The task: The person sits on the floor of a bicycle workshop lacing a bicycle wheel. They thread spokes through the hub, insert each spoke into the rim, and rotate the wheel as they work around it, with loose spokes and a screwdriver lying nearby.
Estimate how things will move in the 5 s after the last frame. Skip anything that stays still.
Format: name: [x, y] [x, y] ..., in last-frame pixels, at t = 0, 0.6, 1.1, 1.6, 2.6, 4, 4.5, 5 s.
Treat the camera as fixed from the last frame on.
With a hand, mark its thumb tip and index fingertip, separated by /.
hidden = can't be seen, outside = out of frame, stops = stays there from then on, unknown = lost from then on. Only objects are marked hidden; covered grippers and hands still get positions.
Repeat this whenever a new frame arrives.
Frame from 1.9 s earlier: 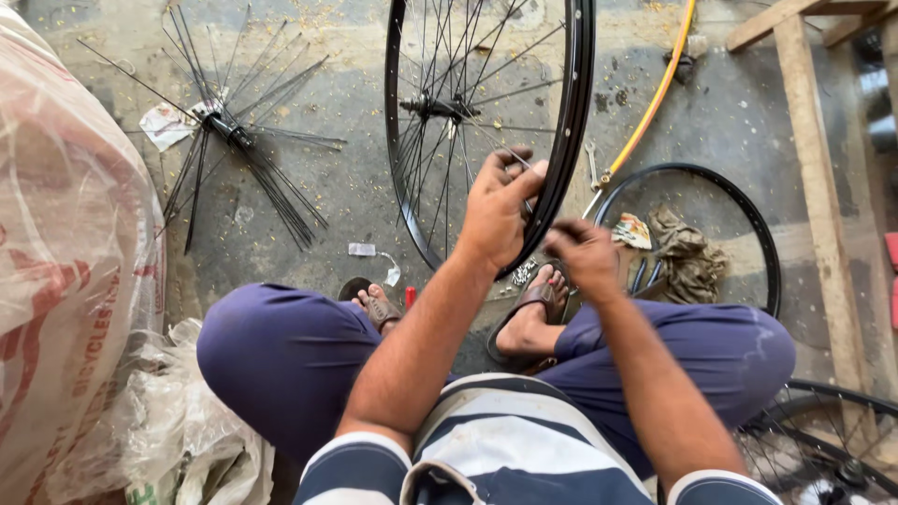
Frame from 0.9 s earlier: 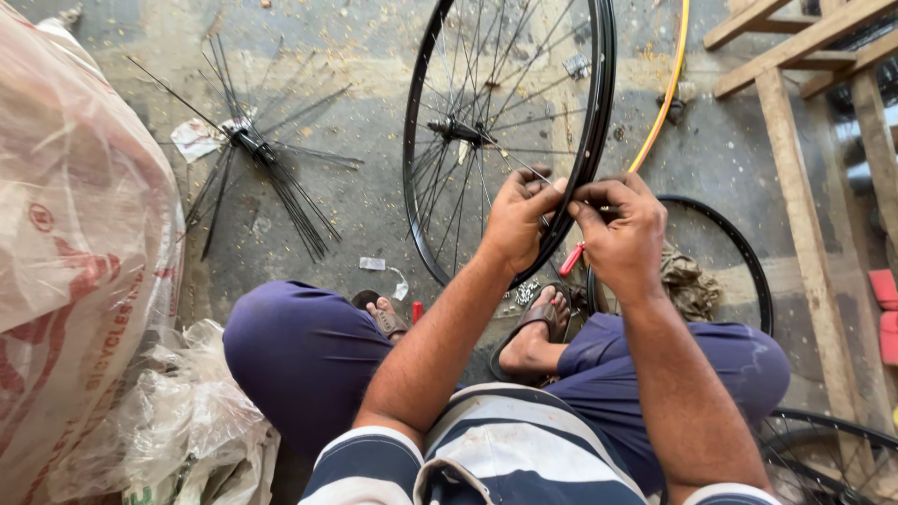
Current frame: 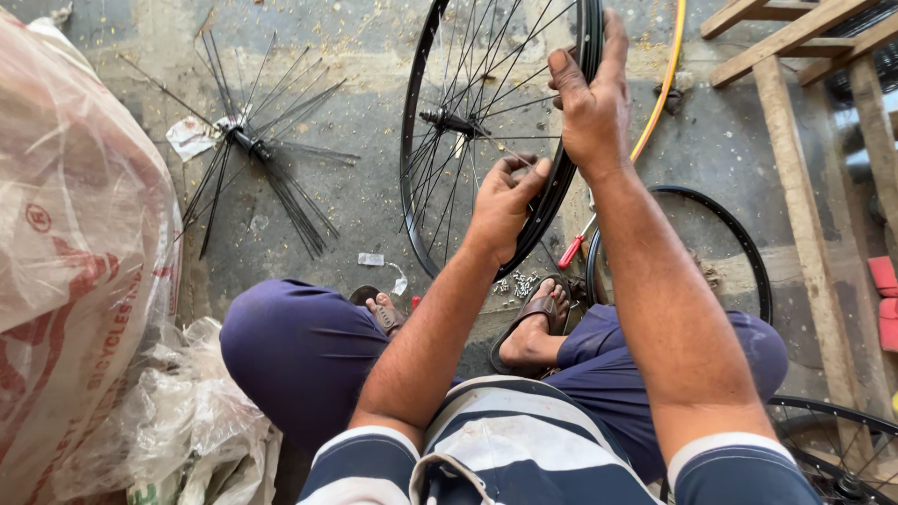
black spoked bicycle wheel: [491, 126] [491, 162] [469, 165] [470, 167] [430, 177] [434, 178] [433, 178] [443, 176]
left hand: [539, 172]/[534, 160] [536, 203]/[531, 186] [518, 204]/[516, 191] [508, 191]/[494, 176] [398, 185]/[387, 185] [400, 182]/[394, 184] [401, 191]/[398, 189] [405, 189]/[404, 183]
right hand: [554, 61]/[608, 18] [542, 110]/[579, 75] [520, 117]/[542, 98] [569, 145]/[574, 97] [491, 171]/[499, 127] [477, 178]/[494, 129] [479, 178]/[475, 153] [495, 170]/[483, 150]

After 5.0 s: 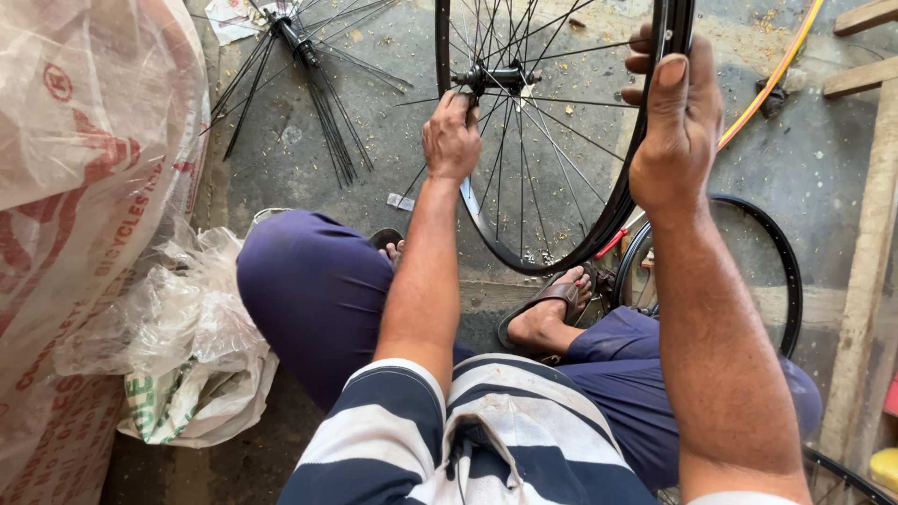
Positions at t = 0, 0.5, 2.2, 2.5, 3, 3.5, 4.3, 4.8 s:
black spoked bicycle wheel: [544, 84] [530, 82] [508, 151] [520, 142] [513, 70] [516, 72] [532, 67] [534, 69]
left hand: [474, 100]/[473, 92] [463, 106]/[459, 100] [513, 183]/[513, 169] [523, 212]/[517, 188] [534, 167]/[534, 152] [544, 157]/[550, 142] [552, 161]/[553, 150] [552, 161]/[555, 142]
right hand: [677, 66]/[644, 41] [594, 87]/[636, 36] unknown

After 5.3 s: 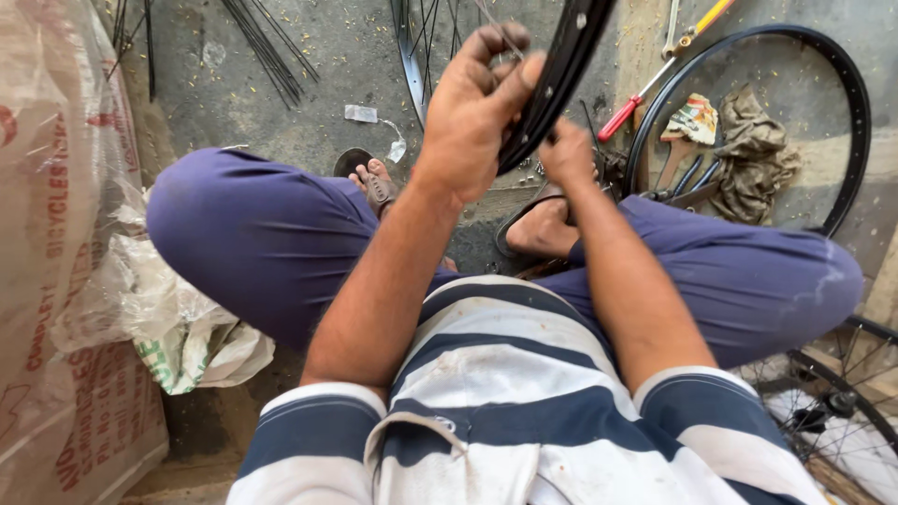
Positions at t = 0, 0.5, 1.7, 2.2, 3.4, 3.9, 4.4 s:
black spoked bicycle wheel: [491, 28] outside outside outside outside outside outside
left hand: [531, 65]/[527, 31] [540, 93]/[533, 57] [551, 126]/[569, 90] [574, 103]/[567, 101] [516, 53]/[518, 60] [558, 88]/[554, 61] [562, 75]/[557, 43]
right hand: [533, 128]/[532, 114] [542, 101]/[524, 96] outside outside unknown

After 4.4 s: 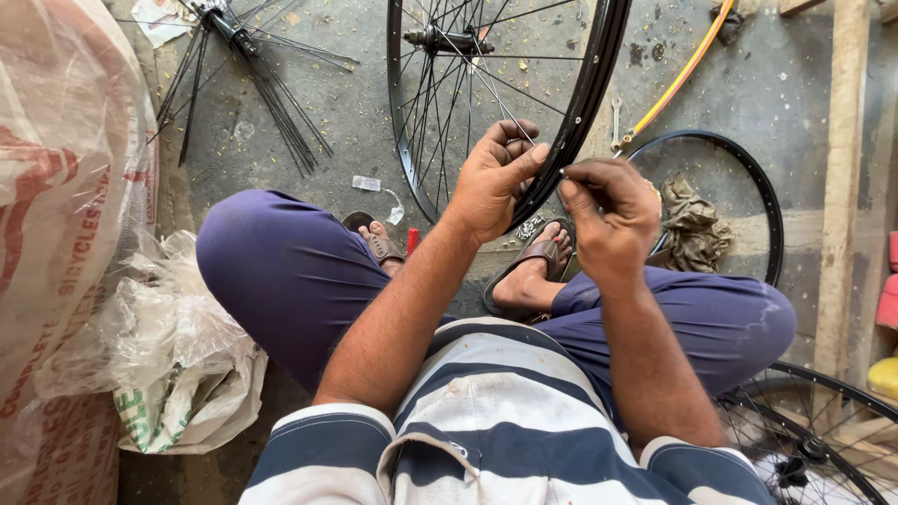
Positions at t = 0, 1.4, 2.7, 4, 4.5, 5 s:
black spoked bicycle wheel: [494, 59] [491, 44] [485, 43] [482, 44] [488, 42] [490, 41]
left hand: [539, 149]/[533, 128] [535, 149]/[536, 118] [546, 146]/[545, 118] [500, 92]/[497, 101] [426, 93]/[415, 86] [411, 89]/[410, 81]
right hand: [563, 183]/[570, 173] [554, 166]/[562, 156] outside outside [579, 14]/outside [576, 19]/outside

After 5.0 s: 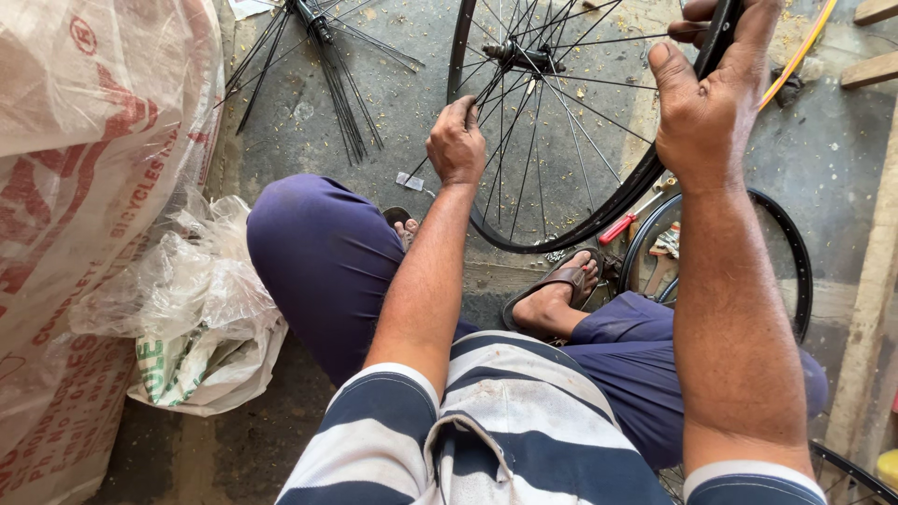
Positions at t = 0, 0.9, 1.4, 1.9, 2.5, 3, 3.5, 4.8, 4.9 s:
black spoked bicycle wheel: [564, 67] [565, 65] [566, 62] [558, 64] [555, 59] [544, 111] [551, 157] [554, 45] [558, 42]
left hand: [473, 100]/[473, 92] [478, 106]/[478, 88] [479, 99]/[473, 92] [486, 86]/[480, 82] [507, 144]/[507, 139] [541, 182]/[539, 167] [572, 148]/[578, 138] [588, 114]/[580, 100] [589, 113]/[580, 100]
right hand: [658, 60]/outside [659, 52]/outside [661, 61]/outside [645, 61]/outside [654, 38]/outside unknown

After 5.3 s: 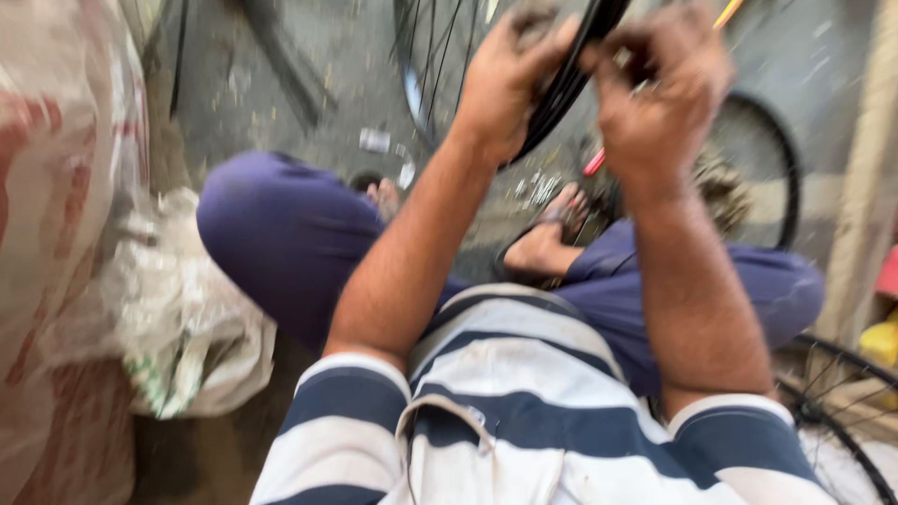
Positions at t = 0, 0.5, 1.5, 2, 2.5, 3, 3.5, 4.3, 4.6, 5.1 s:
black spoked bicycle wheel: [491, 35] [508, 84] outside [516, 2] outside outside outside outside stops
left hand: [560, 41]/[554, 36] [553, 59]/[550, 77] [553, 48]/[538, 20] [544, 47]/[527, 20] [575, 36]/[559, 25] [518, 49]/[513, 55] [566, 58]/[569, 57] [586, 71]/[582, 75] [588, 69]/[584, 72] [583, 63]/[582, 68]
right hand: [590, 53]/[612, 51] [541, 150]/[544, 140] [493, 182]/[507, 163] [550, 154]/[547, 142] [656, 40]/[645, 51] outside outside [605, 120]/[619, 106] [602, 109]/[613, 97] [602, 99]/[613, 89]

